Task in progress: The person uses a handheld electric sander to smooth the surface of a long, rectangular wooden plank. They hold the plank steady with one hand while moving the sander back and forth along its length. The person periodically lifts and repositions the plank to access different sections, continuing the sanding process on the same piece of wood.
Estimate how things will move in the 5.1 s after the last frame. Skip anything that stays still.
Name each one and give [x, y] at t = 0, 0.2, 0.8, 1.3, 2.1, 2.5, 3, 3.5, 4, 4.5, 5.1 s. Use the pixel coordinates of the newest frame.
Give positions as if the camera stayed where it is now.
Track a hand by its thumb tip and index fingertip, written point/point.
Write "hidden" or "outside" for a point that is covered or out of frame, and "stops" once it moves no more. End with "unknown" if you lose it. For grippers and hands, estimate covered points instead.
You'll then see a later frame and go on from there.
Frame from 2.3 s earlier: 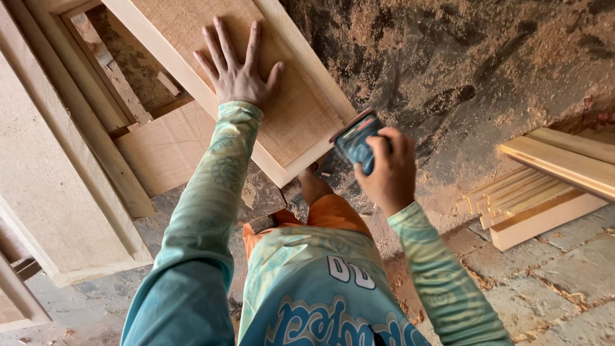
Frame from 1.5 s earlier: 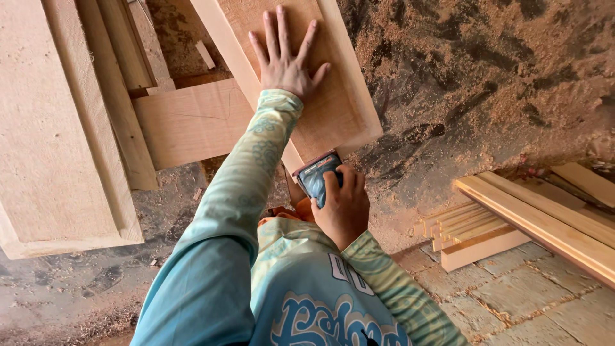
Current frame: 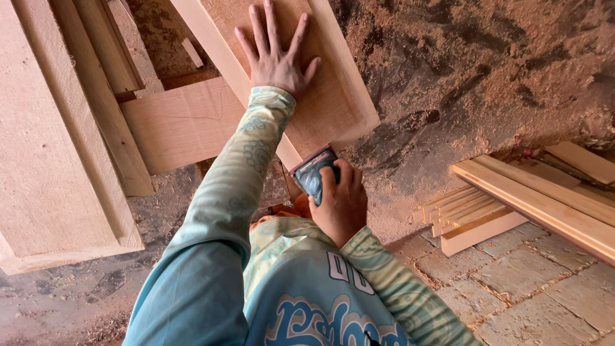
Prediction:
blue handheld electric sander: [316, 173] [324, 165] [366, 143] [429, 173] [411, 201] [352, 177] [346, 101] outside outside outside [347, 47]
long wooden plank with beveled edges: [267, 34] [267, 34] [267, 34] [252, 2] outside [261, 4] outside stops
left hand: [319, 59]/[304, 10] [317, 59]/[300, 11] [317, 59]/[301, 12] [210, 23]/[218, 34] [226, 20]/[229, 37] [251, 17]/outside outside outside outside outside [263, 2]/outside
right hand: [314, 198]/[323, 172] [324, 189]/[335, 162] [368, 161]/[386, 135] [432, 182]/[463, 175] [417, 210]/[440, 203] [360, 199]/[362, 170] [350, 125]/[348, 97] outside outside unknown

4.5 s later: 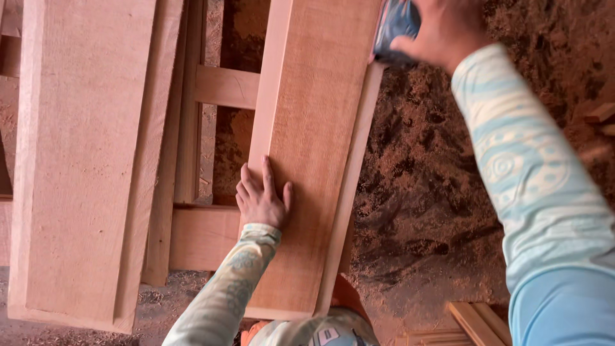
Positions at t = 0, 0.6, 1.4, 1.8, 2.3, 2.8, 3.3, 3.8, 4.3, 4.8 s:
blue handheld electric sander: [377, 140] [336, 274] [350, 180] [360, 115] [344, 212] [352, 187] [392, 18] [379, 103] [348, 238] [347, 234]
left hand: [289, 184]/[263, 156] [288, 192]/[262, 165] [303, 186]/[274, 155] [302, 186]/[272, 155] [303, 189]/[275, 158] stops

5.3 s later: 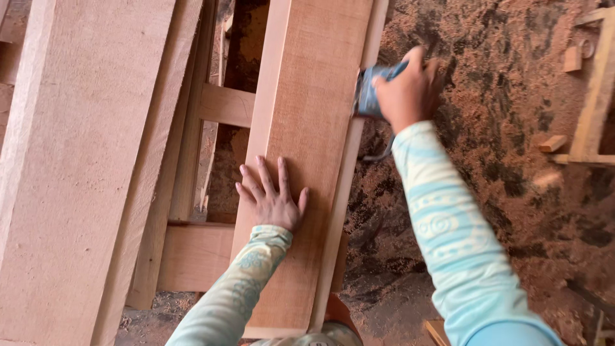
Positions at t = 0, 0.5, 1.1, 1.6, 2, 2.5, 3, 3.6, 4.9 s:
blue handheld electric sander: [377, 90] [368, 132] [358, 182] outside [319, 343] [327, 299] [354, 177] [356, 117] outside
left hand: [306, 188]/[279, 156] [311, 189]/[284, 157] [307, 183]/[280, 153] [298, 198]/[272, 170] [293, 205]/[266, 175] [297, 192]/[270, 162] [301, 184]/[274, 153] [295, 186]/[267, 158] [278, 217]/[252, 188]

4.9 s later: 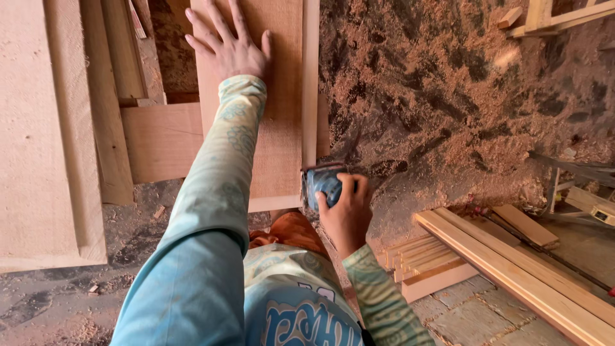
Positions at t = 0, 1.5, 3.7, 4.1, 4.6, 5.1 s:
blue handheld electric sander: [326, 185] outside outside outside outside outside
left hand: [266, 30]/outside [272, 27]/outside [270, 42]/[235, 5] [271, 41]/[238, 2] [272, 38]/[238, 2] [267, 27]/outside
right hand: [320, 198]/[340, 182] outside outside outside unknown

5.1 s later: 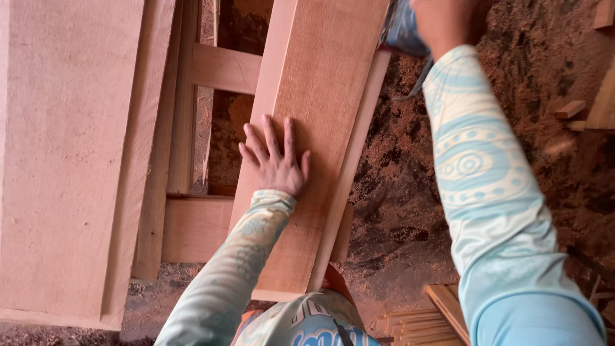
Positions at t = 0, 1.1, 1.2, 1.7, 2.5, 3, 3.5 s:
blue handheld electric sander: [404, 26] [392, 82] [399, 41] [384, 86] [358, 162] [303, 320] [293, 343]
left hand: [309, 154]/[286, 120] [296, 162]/[282, 128] [297, 162]/[282, 128] [297, 165]/[283, 132] [286, 167]/[270, 138] [273, 191]/[257, 166] [269, 194]/[253, 168]
right hand: [426, 17]/outside [397, 70]/[426, 58] [411, 22]/[445, 7] unknown

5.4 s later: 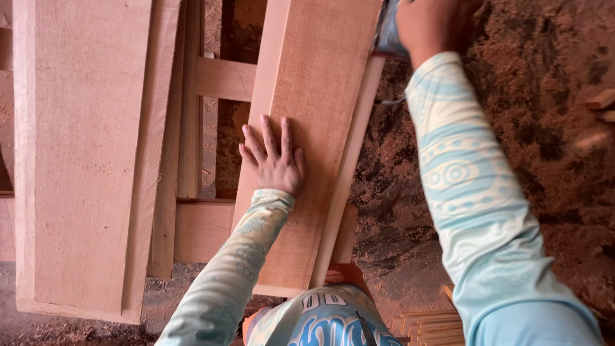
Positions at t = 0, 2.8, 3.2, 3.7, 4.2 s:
blue handheld electric sander: [391, 26] hidden [350, 217] outside [317, 306]
left hand: [300, 150]/[284, 118] [298, 163]/[282, 133] [290, 167]/[273, 140] [279, 180]/[262, 153] [283, 175]/[265, 148]

